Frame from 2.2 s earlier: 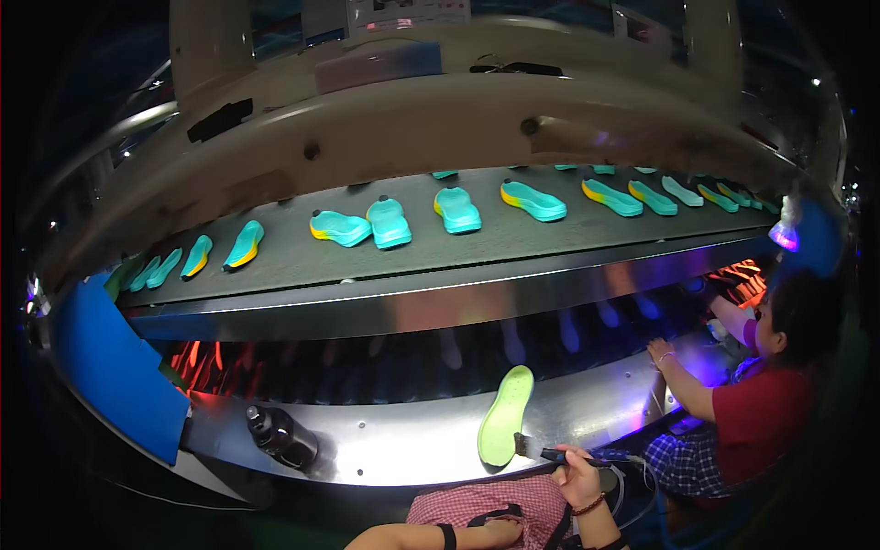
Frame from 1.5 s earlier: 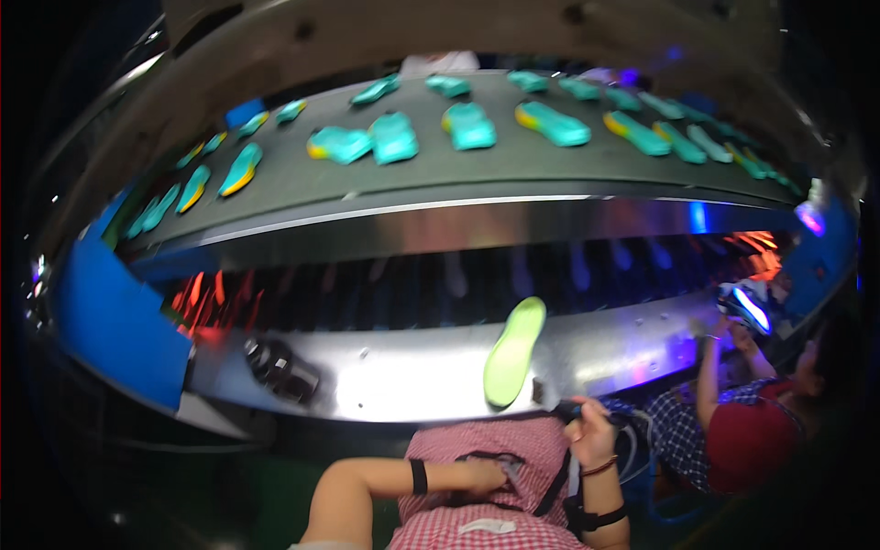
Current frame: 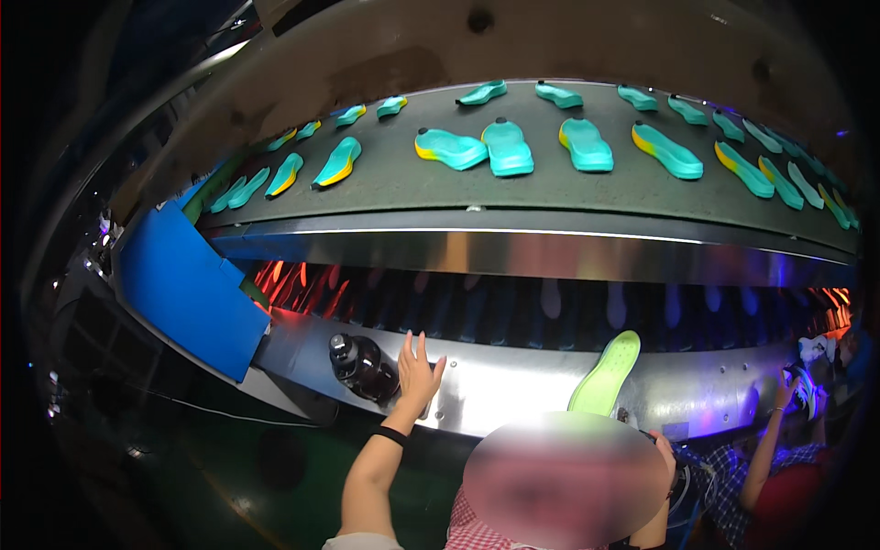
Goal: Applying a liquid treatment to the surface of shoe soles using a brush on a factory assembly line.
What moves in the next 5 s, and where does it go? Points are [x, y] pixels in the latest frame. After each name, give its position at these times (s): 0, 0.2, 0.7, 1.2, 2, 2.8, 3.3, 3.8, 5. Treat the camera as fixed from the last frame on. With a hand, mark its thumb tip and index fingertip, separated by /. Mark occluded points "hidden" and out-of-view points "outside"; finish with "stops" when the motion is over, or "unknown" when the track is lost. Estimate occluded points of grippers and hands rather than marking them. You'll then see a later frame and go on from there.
black-handled brush with tube: [641, 432] [648, 442] [664, 464] [677, 484] [673, 434] [602, 416] [602, 464] [605, 491] [618, 473]
teal and yellow shoe sole: [451, 148] [451, 148] [452, 147] [535, 143] [539, 274] [570, 444] [550, 435] [555, 432] [586, 387]
teal and yellow shoe sole: [507, 148] [507, 148] [507, 148] [589, 149] [653, 174] stops
teal and yellow shoe sole: [586, 144] [586, 144] [586, 144] [628, 150] [682, 170] stops
teal and yellow shoe sole: [668, 151] [668, 151] [668, 151] [671, 154] [713, 177] stops
left hand: [442, 361]/[420, 338] [471, 258]/[444, 224] [508, 158]/[472, 138] [572, 175]/[587, 155] [510, 331]/[526, 304] [527, 415]/[582, 415] [507, 404]/[565, 407] [513, 401]/[576, 399] [534, 414]/[583, 396]
right hand: [661, 441]/[654, 433] [660, 441]/[653, 433] [678, 466]/[671, 457] [693, 485]/[688, 474] [677, 441]/[681, 425] [593, 422]/[591, 410] [592, 473]/[587, 460] [591, 493]/[588, 481] [614, 480]/[610, 462]

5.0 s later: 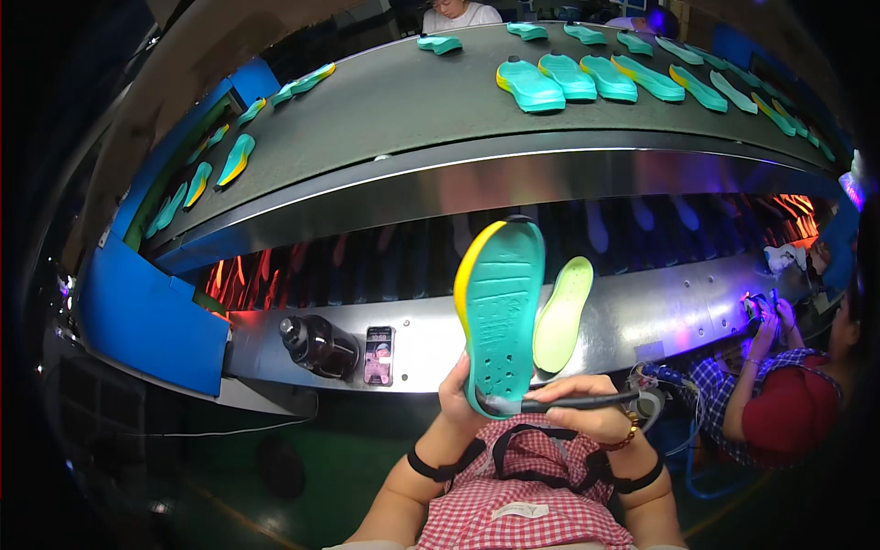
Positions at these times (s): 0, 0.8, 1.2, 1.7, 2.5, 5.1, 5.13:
black-handled brush with tube: [557, 404] [594, 413] [599, 421] [549, 415] [594, 404] [610, 350] [611, 346]
teal and yellow shoe sole: [500, 316] [549, 382] [522, 365] [501, 364] [490, 344] [550, 341] [550, 340]
left hand: [447, 353]/[501, 327] [509, 371]/[540, 375] [463, 349]/[508, 337] [440, 335]/[516, 320] [421, 331]/[497, 300] [529, 339]/[550, 319] [530, 339]/[551, 319]
right hand: [555, 413]/[544, 394] [591, 427]/[577, 419] [593, 430]/[583, 418] [545, 418]/[541, 406] [587, 425]/[578, 411] [602, 356]/[596, 345] [604, 351]/[598, 340]

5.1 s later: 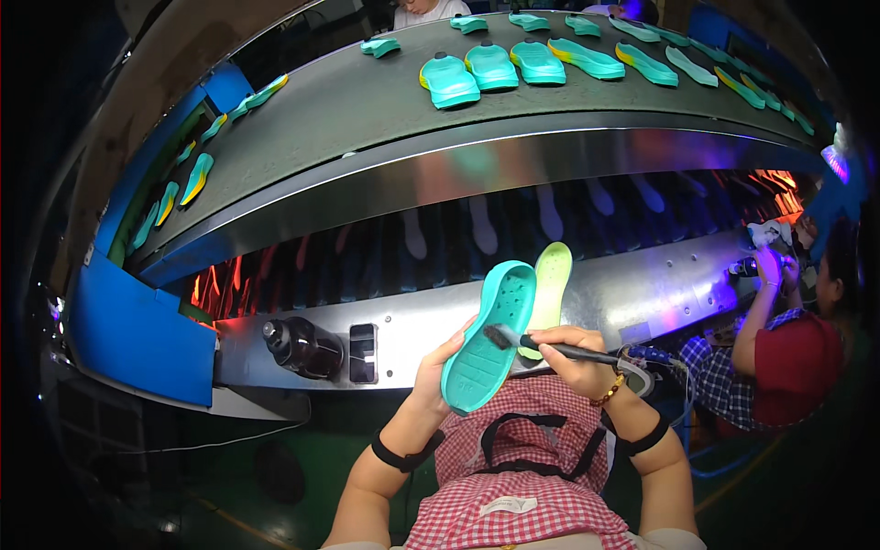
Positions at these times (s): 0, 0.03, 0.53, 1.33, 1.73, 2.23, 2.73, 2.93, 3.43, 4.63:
black-handled brush with tube: [550, 346] [551, 342] [604, 359] [601, 346] [593, 343] [578, 348] [552, 346] [549, 329] [548, 408] [561, 407]
teal and yellow shoe sole: [488, 338] [488, 337] [428, 308] [218, 158] stops
teal and yellow shoe sole: [450, 81] [450, 81] [450, 81] [433, 77] [396, 158] [482, 367] [515, 374] [518, 372] [478, 355] [475, 348]
left hand: [465, 337]/[491, 316] [466, 337]/[491, 315] [396, 317]/[424, 282] [458, 112]/[433, 93] [352, 206]/[359, 191] [456, 361]/[487, 353] [465, 350]/[523, 340] [468, 349]/[526, 341] [428, 345]/[482, 330] [393, 349]/[472, 317]
right hand: [542, 353]/[534, 342] [544, 348]/[537, 337] [612, 362]/[597, 351] [598, 350]/[595, 335] [592, 346]/[588, 337] [577, 351]/[571, 339] [546, 351]/[541, 339] [541, 336]/[535, 326] [531, 414]/[524, 404] [553, 420]/[547, 411]

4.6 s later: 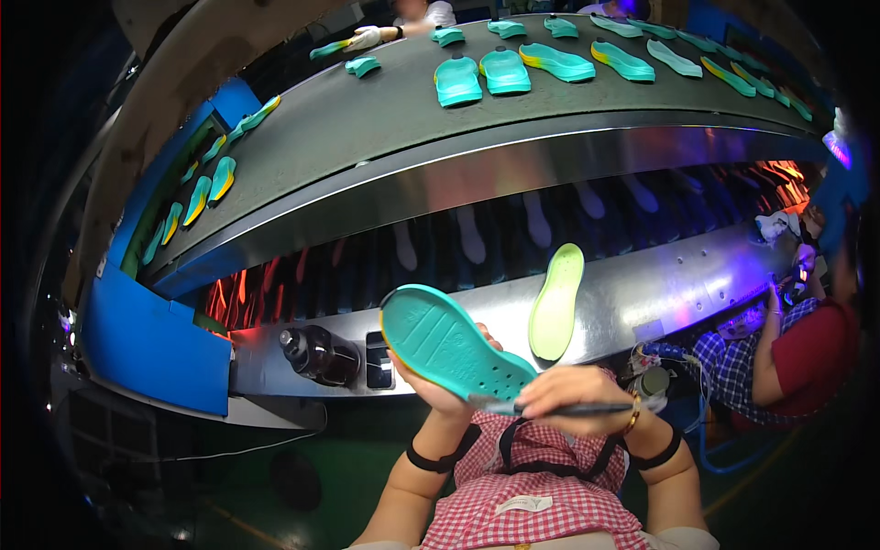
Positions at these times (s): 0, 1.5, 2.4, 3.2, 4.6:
black-handled brush with tube: [550, 408] [582, 410] [576, 384] [553, 427] [559, 403]
teal and yellow shoe sole: [458, 351] [542, 369] [472, 354] [482, 354] [503, 312]
left hand: [387, 353]/[461, 320] [500, 369]/[537, 356] [427, 325]/[495, 313] [418, 343]/[496, 320] [448, 328]/[516, 310]
right hand: [543, 421]/[535, 412] [572, 427]/[548, 424] [571, 400]/[560, 378] [533, 432]/[524, 421] [562, 409]/[560, 392]

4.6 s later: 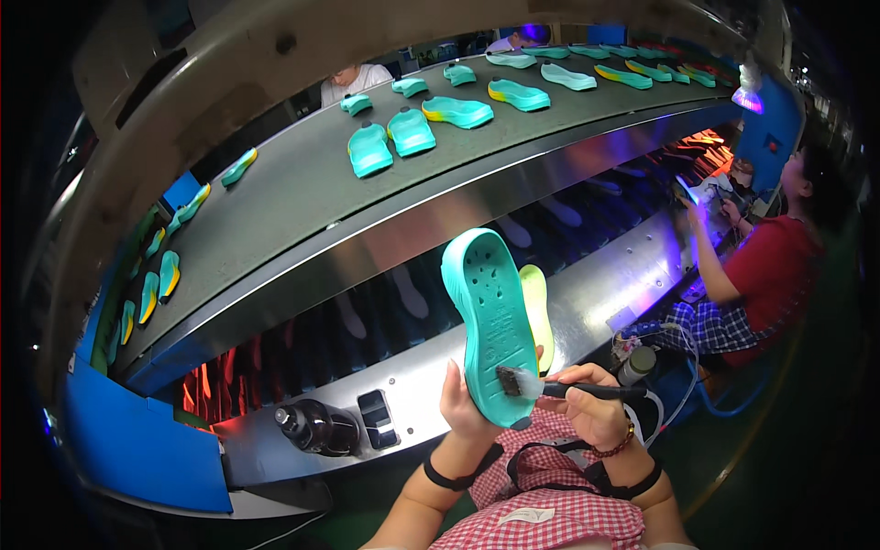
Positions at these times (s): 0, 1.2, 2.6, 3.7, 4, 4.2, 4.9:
black-handled brush with tube: [567, 390] [651, 379] [575, 333] [605, 322] [605, 317] [604, 316] [573, 341]
teal and yellow shoe sole: [492, 327] [611, 326] [529, 358] [191, 243] stops
teal and yellow shoe sole: [370, 150] [370, 150] [370, 150] [355, 152] [378, 210] [416, 300] [555, 369]
left hand: [446, 357]/[502, 324] [570, 338]/[585, 330] [503, 366]/[522, 352] [372, 180]/[356, 176] [363, 275]/[354, 259] [378, 362]/[414, 319] [494, 371]/[545, 346]
right hand: [572, 395]/[565, 381] [644, 393]/[636, 393] [567, 339]/[557, 330] [605, 328]/[599, 315] [609, 319]/[604, 307] [609, 318]/[603, 307] [572, 345]/[560, 340]

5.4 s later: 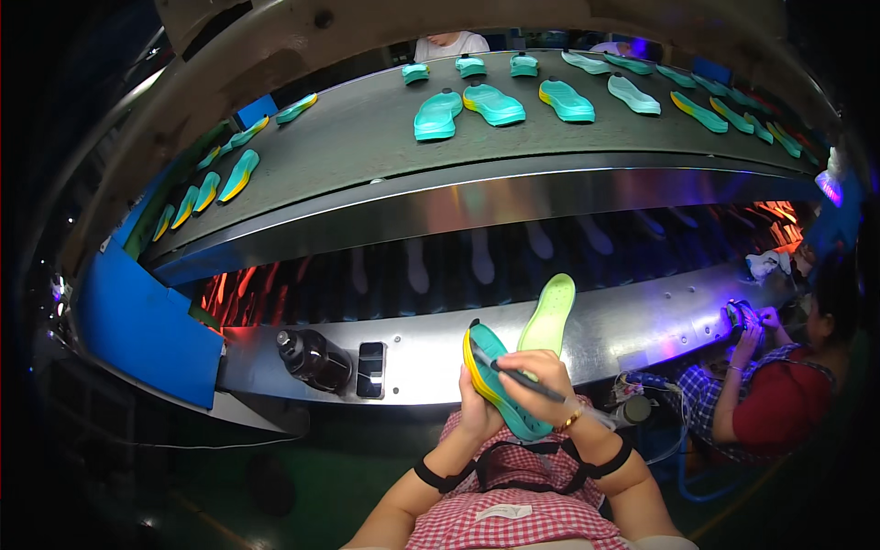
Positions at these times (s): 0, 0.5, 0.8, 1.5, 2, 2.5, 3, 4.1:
black-handled brush with tube: [523, 379] [540, 374] [545, 385] [553, 422] [558, 423] [564, 422] [577, 436] [530, 449]
teal and yellow shoe sole: [503, 382] [506, 393] [499, 389] [462, 368] [455, 363] [515, 358] [529, 406] [477, 378]
left hand: [456, 367]/[503, 354] [453, 367]/[507, 357] [442, 363]/[502, 355] [396, 362]/[466, 337] [381, 358]/[456, 332] [468, 377]/[503, 358] [502, 398]/[521, 391] [417, 361]/[482, 342]
right hand: [508, 379]/[505, 363] [525, 383]/[516, 372] [530, 400]/[519, 384] [545, 432]/[533, 422] [546, 437]/[534, 428] [555, 439]/[539, 425] [574, 447]/[556, 442] [525, 449]/[519, 441]

